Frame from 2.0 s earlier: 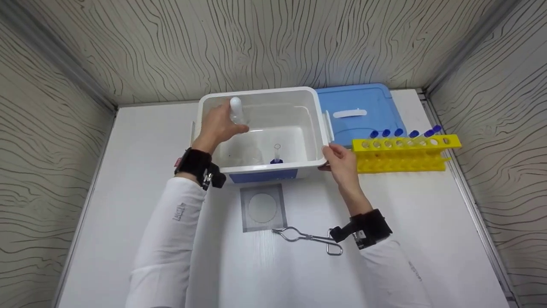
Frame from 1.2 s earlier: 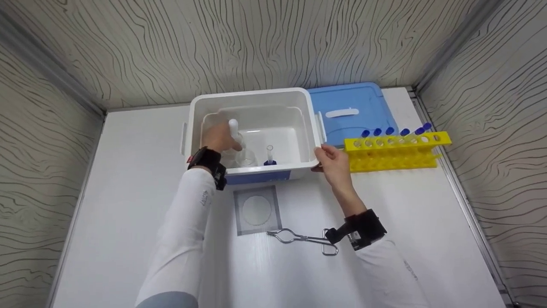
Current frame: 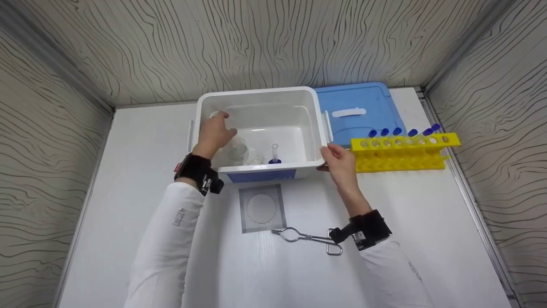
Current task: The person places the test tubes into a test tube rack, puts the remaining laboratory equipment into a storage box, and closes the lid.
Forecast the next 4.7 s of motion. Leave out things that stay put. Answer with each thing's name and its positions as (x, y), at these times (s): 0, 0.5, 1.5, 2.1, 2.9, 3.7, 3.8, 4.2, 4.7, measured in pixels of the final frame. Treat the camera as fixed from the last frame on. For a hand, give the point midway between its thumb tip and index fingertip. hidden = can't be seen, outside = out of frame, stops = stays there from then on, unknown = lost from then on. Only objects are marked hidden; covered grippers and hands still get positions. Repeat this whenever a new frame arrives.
metal crucible tongs: (309, 238) (309, 238) (309, 238) (310, 237) (307, 234) (309, 226) (309, 225) (308, 224) (298, 223)
left hand: (238, 131) (239, 115) (304, 227) (303, 243) (303, 236) (305, 233) (305, 232) (303, 230) (292, 226)

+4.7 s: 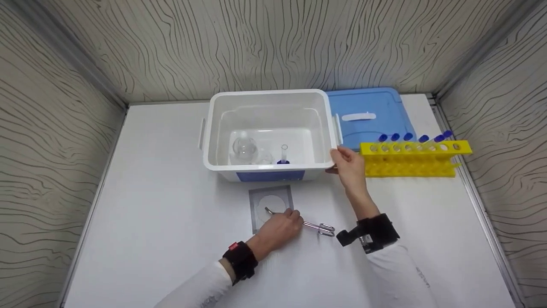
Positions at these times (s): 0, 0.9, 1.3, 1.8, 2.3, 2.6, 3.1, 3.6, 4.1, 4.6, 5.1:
metal crucible tongs: (304, 224) (266, 190) (264, 151) (281, 119) (282, 119) (280, 129) (281, 139) (278, 146) (274, 153) stops
left hand: (298, 227) (267, 196) (265, 160) (281, 128) (282, 129) (277, 138) (281, 146) (279, 150) (275, 148) (282, 135) (289, 159)

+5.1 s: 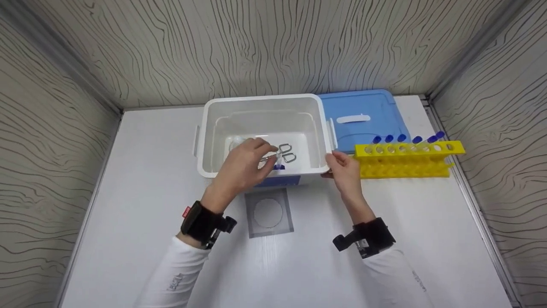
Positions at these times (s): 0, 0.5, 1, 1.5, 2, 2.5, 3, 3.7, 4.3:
square wire gauze with white center: (268, 213) (268, 213) (270, 213) (268, 211) (269, 216) (270, 221) (272, 226) (280, 221) (269, 154)
left hand: (284, 163) (292, 208) (281, 218) (276, 219) (278, 222) (277, 224) (272, 219) (276, 215) (253, 155)

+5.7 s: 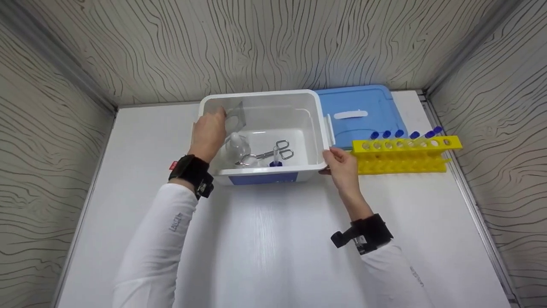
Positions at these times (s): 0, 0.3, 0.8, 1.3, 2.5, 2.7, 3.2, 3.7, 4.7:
square wire gauze with white center: (230, 119) (229, 120) (227, 130) (227, 133) (191, 148) stops
white plastic storage box: (262, 137) (262, 137) (262, 137) (262, 137) (262, 137) (263, 137) (260, 138) (245, 142) (228, 146)
left hand: (228, 129) (227, 131) (229, 144) (230, 143) (204, 159) (204, 158) (201, 160) (185, 166) (167, 171)
right hand: (330, 157) (330, 157) (329, 158) (330, 157) (331, 157) (330, 156) (327, 157) (312, 160) (307, 162)

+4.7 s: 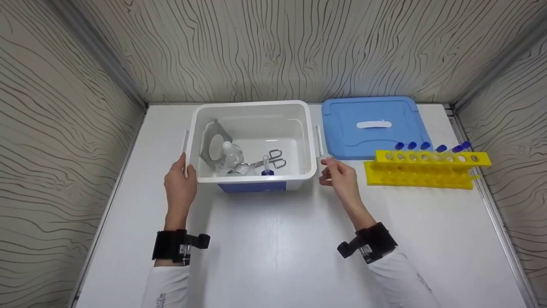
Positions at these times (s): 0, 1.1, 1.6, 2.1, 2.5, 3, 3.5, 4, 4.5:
blue box lid with white handle: (374, 127) (368, 127) (362, 130) (362, 130) (350, 133) (348, 135) (349, 136) (349, 135) (359, 113)
right hand: (329, 167) (335, 162) (332, 164) (331, 158) (323, 167) (335, 149) (347, 139) (351, 140) (362, 117)

